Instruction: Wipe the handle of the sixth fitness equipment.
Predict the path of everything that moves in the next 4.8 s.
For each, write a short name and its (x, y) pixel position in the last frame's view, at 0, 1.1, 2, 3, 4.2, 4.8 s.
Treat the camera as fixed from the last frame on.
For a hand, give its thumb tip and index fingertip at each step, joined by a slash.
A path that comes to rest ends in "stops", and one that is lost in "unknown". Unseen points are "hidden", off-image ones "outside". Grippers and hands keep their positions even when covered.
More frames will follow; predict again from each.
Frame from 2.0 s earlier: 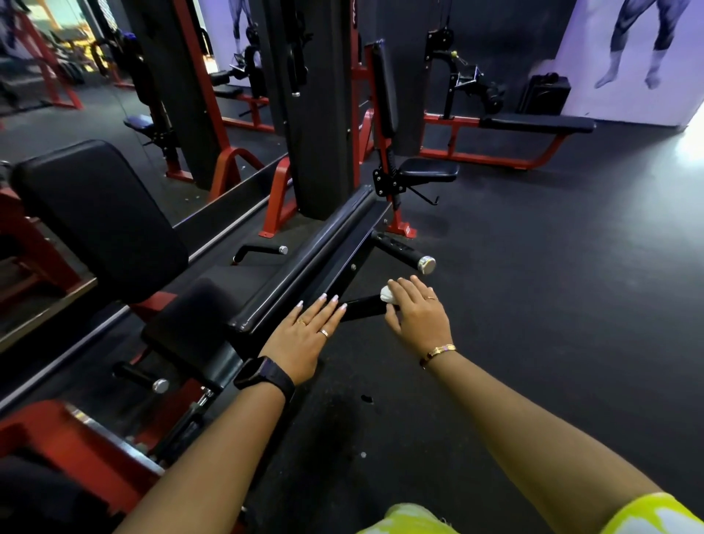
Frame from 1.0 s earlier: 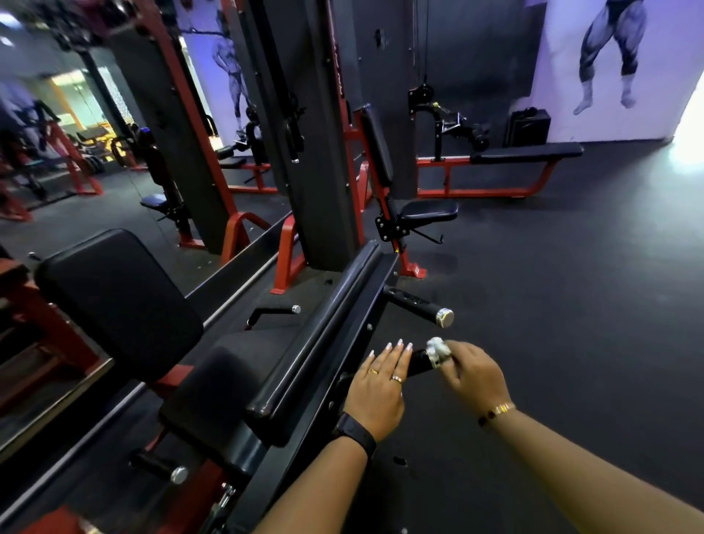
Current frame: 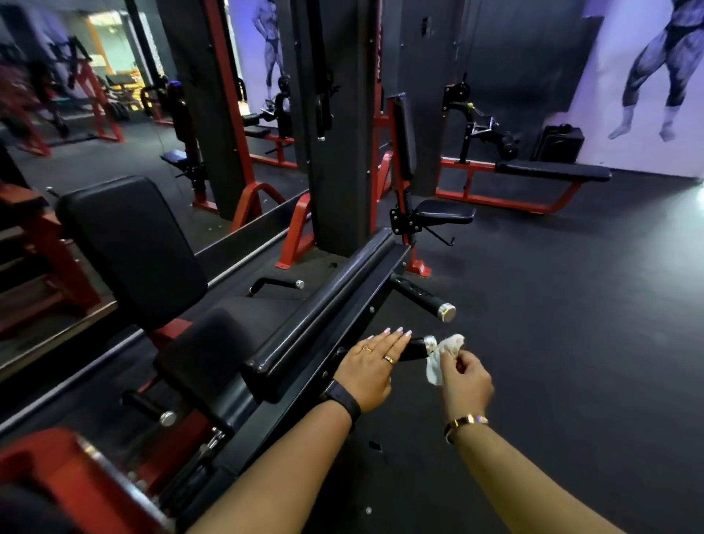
white wet wipe: (442, 357) (344, 350) (359, 347) (413, 336) (372, 347) (437, 346)
left hand: (385, 387)/(403, 336) (331, 377)/(334, 329) (326, 378)/(331, 330) (337, 380)/(333, 332) (328, 363)/(333, 330) (328, 366)/(334, 331)
right hand: (443, 354)/(440, 363) (356, 373)/(347, 358) (372, 379)/(351, 373) (430, 336)/(417, 325) (398, 362)/(371, 348) (457, 374)/(435, 351)

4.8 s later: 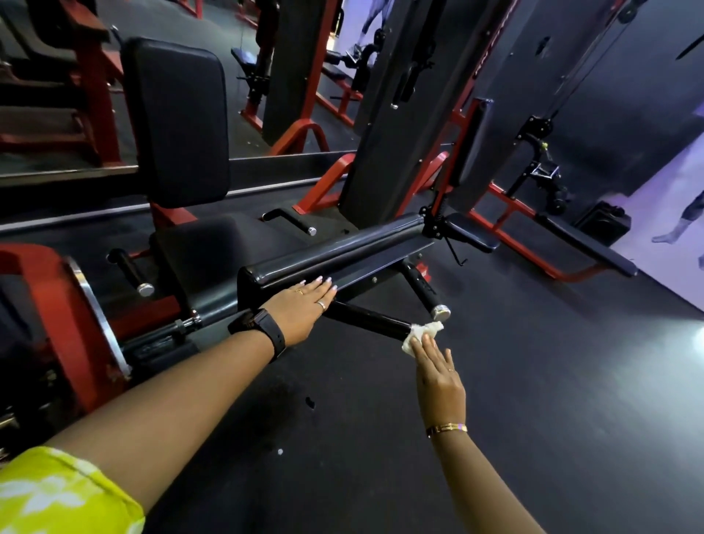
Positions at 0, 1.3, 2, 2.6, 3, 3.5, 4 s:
white wet wipe: (420, 336) (446, 302) (445, 299) (442, 304) (436, 293) (428, 281) (435, 281)
left hand: (317, 307)/(337, 279) (436, 333)/(425, 322) (435, 326)/(428, 310) (440, 325)/(421, 291) (464, 290)/(431, 272) (450, 291)/(428, 278) (456, 297)/(436, 283)
right hand: (425, 368)/(417, 338) (451, 325)/(437, 309) (452, 331)/(436, 322) (447, 317)/(434, 304) (438, 305)/(433, 285) (436, 288)/(430, 282) (439, 288)/(440, 284)

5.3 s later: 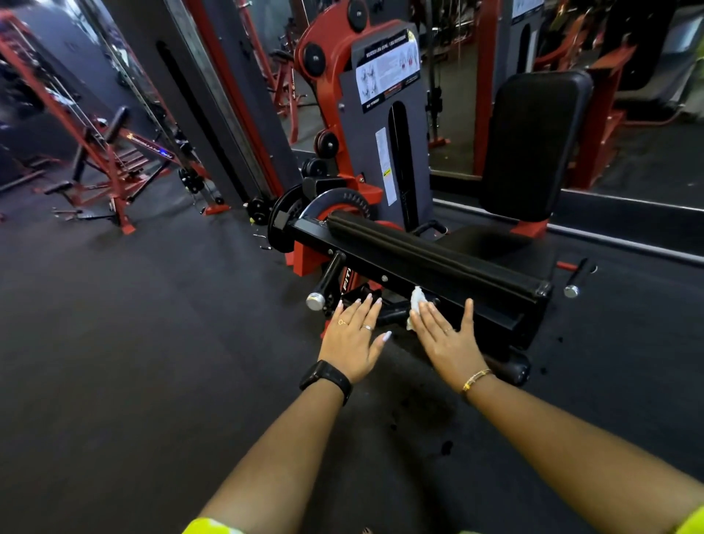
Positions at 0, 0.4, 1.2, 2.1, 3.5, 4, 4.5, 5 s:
white wet wipe: (416, 304) (409, 302) hidden (344, 327) hidden (335, 304) (369, 300) (401, 296)
left hand: (386, 327)/(375, 307) (382, 337)/(371, 307) (358, 341)/(344, 307) (318, 312)/(332, 304) (347, 330)/(367, 309) (319, 291)/(338, 286) (355, 315)/(368, 303) (369, 297)/(385, 295)
right hand: (439, 338)/(422, 310) (399, 345)/(408, 299) (375, 303)/(375, 305) (374, 344)/(352, 333) (347, 341)/(341, 331) (330, 335)/(327, 310) (380, 311)/(382, 288) (412, 317)/(418, 299)

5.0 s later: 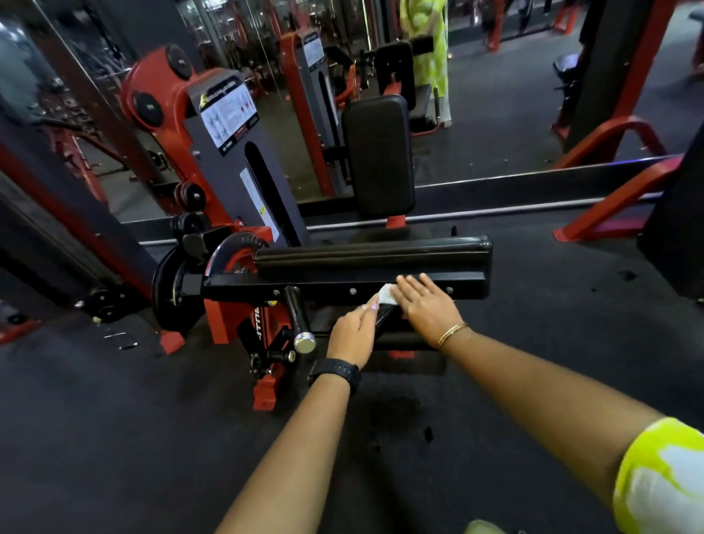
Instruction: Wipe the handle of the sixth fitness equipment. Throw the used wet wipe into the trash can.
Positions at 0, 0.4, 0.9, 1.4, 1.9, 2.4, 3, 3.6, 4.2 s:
white wet wipe: (387, 294) (383, 292) (383, 307) (452, 269) (574, 238) outside hidden hidden hidden
left hand: (373, 303)/(380, 297) (376, 299)/(389, 298) (369, 293)/(384, 289) (439, 258)/(441, 249) (570, 239)/(569, 230) outside unknown
right hand: (410, 306)/(401, 290) (416, 311)/(399, 295) (387, 322)/(377, 303) (465, 263)/(445, 251) (574, 239)/(586, 215) outside unknown

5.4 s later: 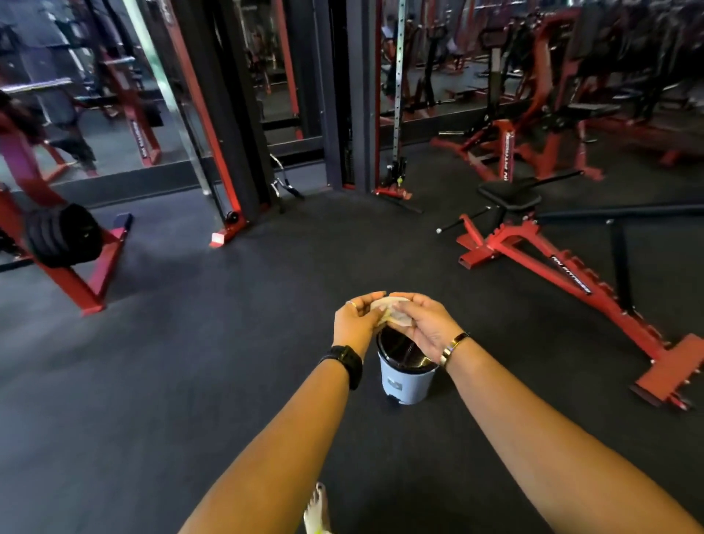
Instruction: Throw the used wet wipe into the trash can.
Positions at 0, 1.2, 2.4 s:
white wet wipe: (393, 310) (400, 200) (401, 224)
left hand: (383, 311)/(386, 298) (398, 199)/(402, 191) (398, 223)/(404, 220)
right hand: (392, 305)/(390, 296) (401, 202)/(402, 195) (401, 228)/(402, 221)

